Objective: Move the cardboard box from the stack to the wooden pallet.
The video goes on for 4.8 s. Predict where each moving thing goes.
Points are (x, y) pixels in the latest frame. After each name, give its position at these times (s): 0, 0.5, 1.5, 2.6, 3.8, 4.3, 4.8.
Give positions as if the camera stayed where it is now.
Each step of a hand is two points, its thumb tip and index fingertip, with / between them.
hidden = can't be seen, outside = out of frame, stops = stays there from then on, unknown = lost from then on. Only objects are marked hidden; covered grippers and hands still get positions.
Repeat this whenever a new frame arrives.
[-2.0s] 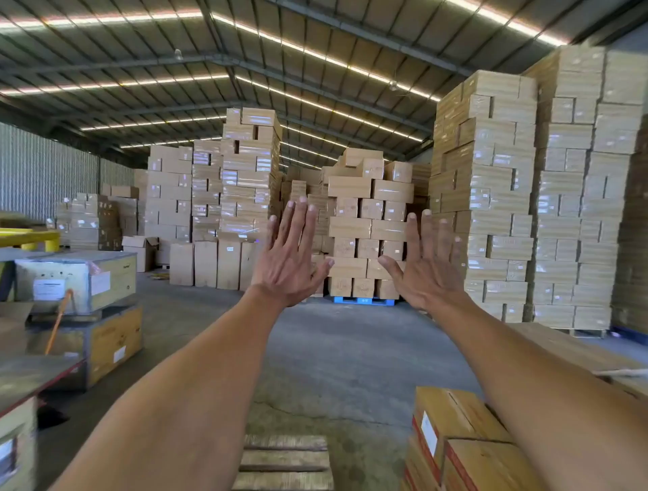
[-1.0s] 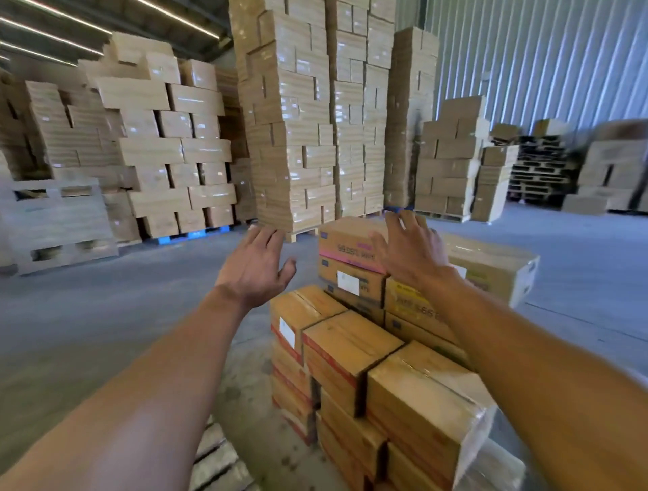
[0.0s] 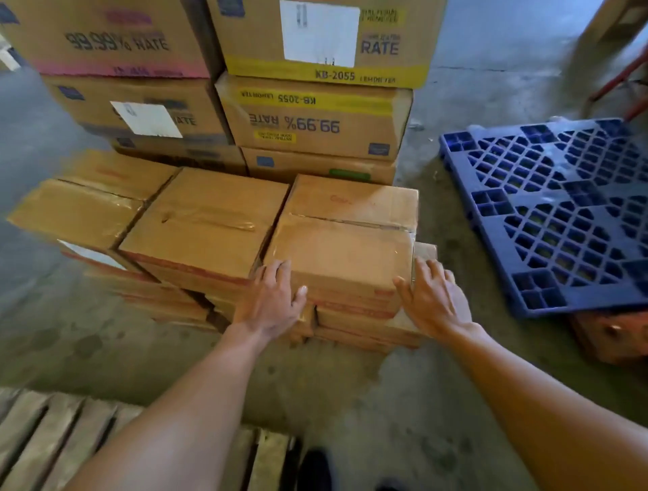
cardboard box with torn red logo: (344, 241) (347, 238) (353, 248) outside outside outside outside
left hand: (303, 287)/(283, 264) (292, 266)/(266, 253) (306, 277)/(284, 251) unknown
right hand: (397, 275)/(419, 255) (383, 277)/(419, 266) (398, 286)/(428, 262) outside outside outside outside

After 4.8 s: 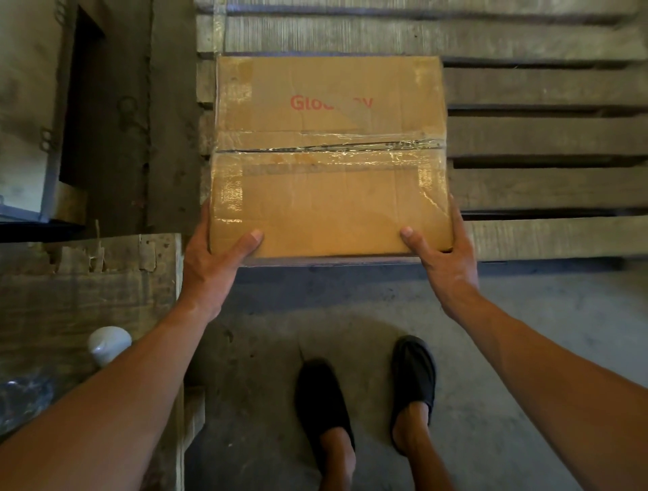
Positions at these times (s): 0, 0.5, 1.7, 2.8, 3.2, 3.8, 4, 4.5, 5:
left hand: (260, 231)/(230, 201) (251, 209)/(188, 167) unknown
right hand: (404, 230)/(450, 196) (444, 205)/(496, 174) unknown

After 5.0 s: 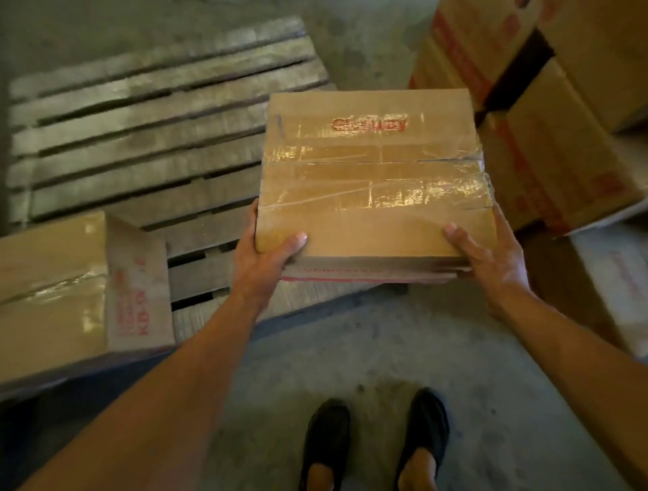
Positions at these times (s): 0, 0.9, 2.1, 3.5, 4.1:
Glodway cardboard box with wrinkled tape: (375, 180) (204, 260) (182, 260) hidden hidden
Glodway cardboard box with creased edge: (599, 283) (599, 283) (599, 283) (599, 283) (612, 283)
left hand: (307, 233)/(274, 201) (168, 316)/(145, 293) (156, 323)/(112, 320) (601, 284)/(569, 257) (591, 255)/(537, 224)
right hand: (450, 223)/(478, 192) (266, 280)/(298, 248) (248, 287)/(280, 259) outside (620, 316)/outside

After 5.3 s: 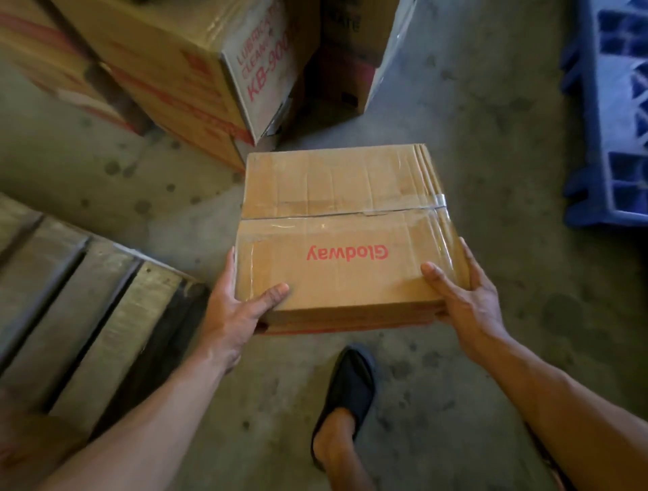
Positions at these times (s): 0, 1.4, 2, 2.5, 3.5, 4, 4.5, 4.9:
Glodway cardboard box with creased edge: (344, 235) outside (0, 308) (20, 311) (90, 288) stops
left hand: (290, 288)/(240, 246) outside outside outside unknown
right hand: (423, 262)/(461, 233) outside/(31, 247) (35, 294)/(56, 260) (17, 302)/(66, 247) unknown

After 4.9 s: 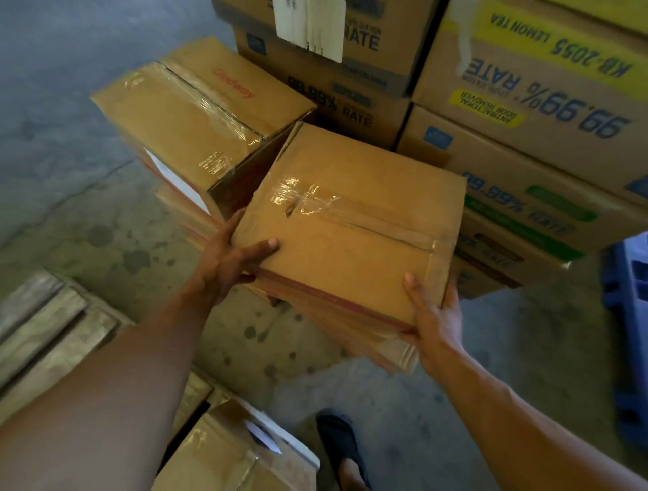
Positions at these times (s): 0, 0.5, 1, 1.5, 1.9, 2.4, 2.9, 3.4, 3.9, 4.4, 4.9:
plain-topped taped cardboard box: (354, 225) (325, 368) outside hidden outside outside outside outside stops
Glodway cardboard box with torn seam: (349, 329) (349, 329) (349, 329) (349, 329) (349, 329) (349, 329) (349, 329) (349, 329) (349, 329) (349, 329) (376, 278)
left hand: (275, 239)/(247, 210) (185, 479)/(150, 400) unknown
right hand: (408, 273)/(442, 267) (459, 485)/(525, 405) unknown

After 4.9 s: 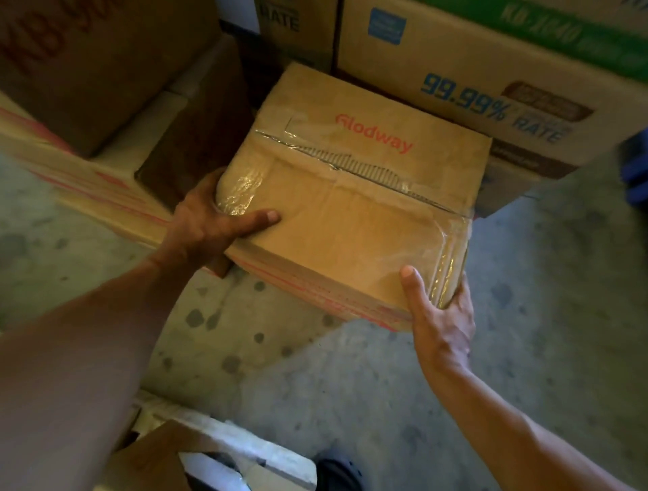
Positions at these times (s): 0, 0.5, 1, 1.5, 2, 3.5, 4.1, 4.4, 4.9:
Glodway cardboard box with torn seam: (354, 192) (351, 251) hidden hidden hidden hidden hidden hidden hidden
Glodway cardboard box with smooth top: (299, 290) (299, 290) (299, 290) (299, 290) (299, 290) (299, 290) (299, 290) (299, 290) (320, 221)
left hand: (280, 213)/(228, 167) (266, 266)/(219, 208) unknown
right hand: (412, 267)/(452, 255) (435, 292)/(481, 256) unknown

